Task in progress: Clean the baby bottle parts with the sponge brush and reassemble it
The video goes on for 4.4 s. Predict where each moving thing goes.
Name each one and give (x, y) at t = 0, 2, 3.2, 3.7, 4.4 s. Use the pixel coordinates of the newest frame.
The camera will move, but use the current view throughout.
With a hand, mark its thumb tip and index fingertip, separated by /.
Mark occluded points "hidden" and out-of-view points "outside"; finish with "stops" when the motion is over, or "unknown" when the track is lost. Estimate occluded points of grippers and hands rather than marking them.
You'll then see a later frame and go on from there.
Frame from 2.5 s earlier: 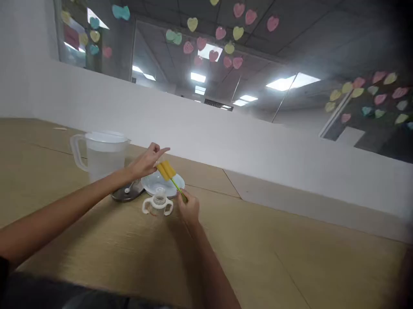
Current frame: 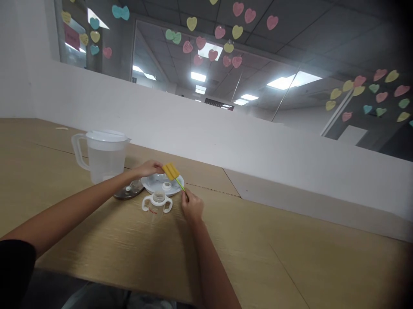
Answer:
yellow sponge brush with green handle: (176, 179) (180, 181) (181, 179) (196, 180) (192, 188)
white bottle collar ring: (167, 185) (166, 183) (135, 181) (135, 186) (135, 188)
left hand: (166, 172)/(166, 172) (165, 183)/(163, 183) (136, 186)/(135, 178) (137, 188)/(136, 181) (130, 181)/(127, 183)
right hand: (184, 192)/(183, 190) (186, 193)/(186, 193) (188, 194)/(187, 191) (198, 194)/(197, 193) (196, 199)/(195, 198)

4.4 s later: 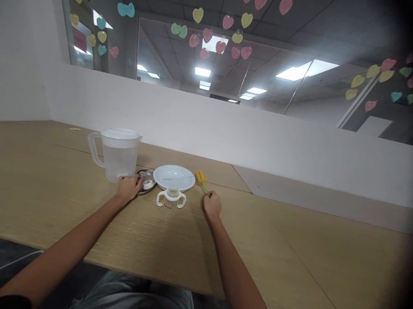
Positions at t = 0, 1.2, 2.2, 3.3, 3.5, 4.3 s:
left hand: (143, 178)/(140, 181) (142, 183)/(141, 187) (147, 182)/(149, 181) (145, 183)/(147, 175) stops

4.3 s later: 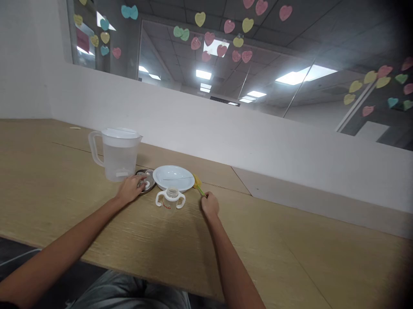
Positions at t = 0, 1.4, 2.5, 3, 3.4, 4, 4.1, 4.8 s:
yellow sponge brush with green handle: (200, 189) (198, 192) (189, 194) stops
clear silicone nipple: (147, 175) (147, 175) (159, 174) (163, 181) stops
thin wire cleaning brush: (176, 179) (176, 179) (187, 155) (168, 166) (169, 163) (165, 166) stops
left hand: (145, 182)/(147, 178) (140, 175)/(137, 179) (161, 177)/(160, 174) (162, 182)/(166, 182) stops
right hand: (206, 198)/(203, 197) (204, 193)/(202, 195) (197, 149)/(195, 145) (174, 158)/(166, 156) (179, 156)/(174, 155) (176, 160)/(169, 158) stops

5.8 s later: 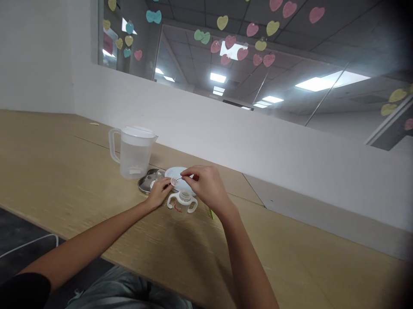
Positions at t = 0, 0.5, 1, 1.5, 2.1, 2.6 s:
thin wire cleaning brush: (179, 179) hidden hidden hidden hidden (203, 164)
right hand: (186, 176)/(179, 175) (178, 180)/(175, 179) (177, 184)/(175, 184) (181, 178)/(173, 180) (193, 177)/(185, 182) (221, 161)/(212, 163)

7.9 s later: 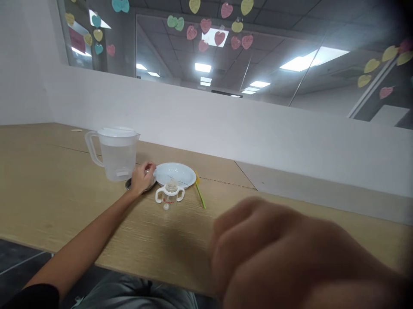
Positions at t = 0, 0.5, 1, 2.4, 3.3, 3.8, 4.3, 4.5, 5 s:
white bottle collar ring: hidden hidden hidden (172, 168) (174, 167) (173, 169) (184, 164) (183, 167) (178, 179)
clear silicone nipple: hidden hidden hidden (165, 169) (168, 168) (168, 171) (178, 161) (179, 160) (180, 172)
left hand: (154, 166)/(155, 168) (151, 174)/(144, 177) (151, 178)/(143, 181) (162, 169)/(160, 170) (163, 171)/(162, 171) (163, 171)/(162, 172) (177, 190)/(176, 172) (180, 195)/(177, 171) (179, 194)/(178, 172)

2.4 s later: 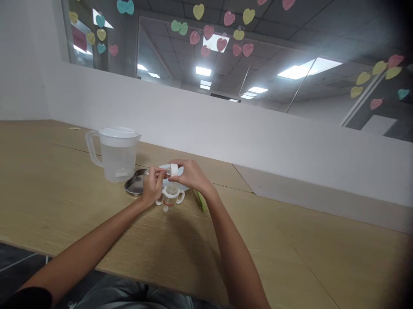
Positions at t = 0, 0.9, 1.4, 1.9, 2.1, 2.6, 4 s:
white bottle collar ring: (174, 170) (176, 169) (175, 171) (186, 167) (185, 169) (179, 181) (176, 186)
clear silicone nipple: (167, 171) (170, 169) (170, 173) (180, 163) (181, 162) (181, 174) hidden
left hand: (164, 170)/(162, 172) (165, 172)/(163, 173) (165, 173)/(163, 173) (178, 193)/(177, 174) (181, 197)/(178, 173) (180, 196)/(179, 174) (181, 196)/(177, 183)
right hand: (169, 178)/(168, 171) (170, 178)/(171, 163) (171, 180)/(168, 167) (180, 169)/(183, 164) (180, 168)/(182, 172) (176, 181)/(182, 178) (172, 176)/(180, 179)

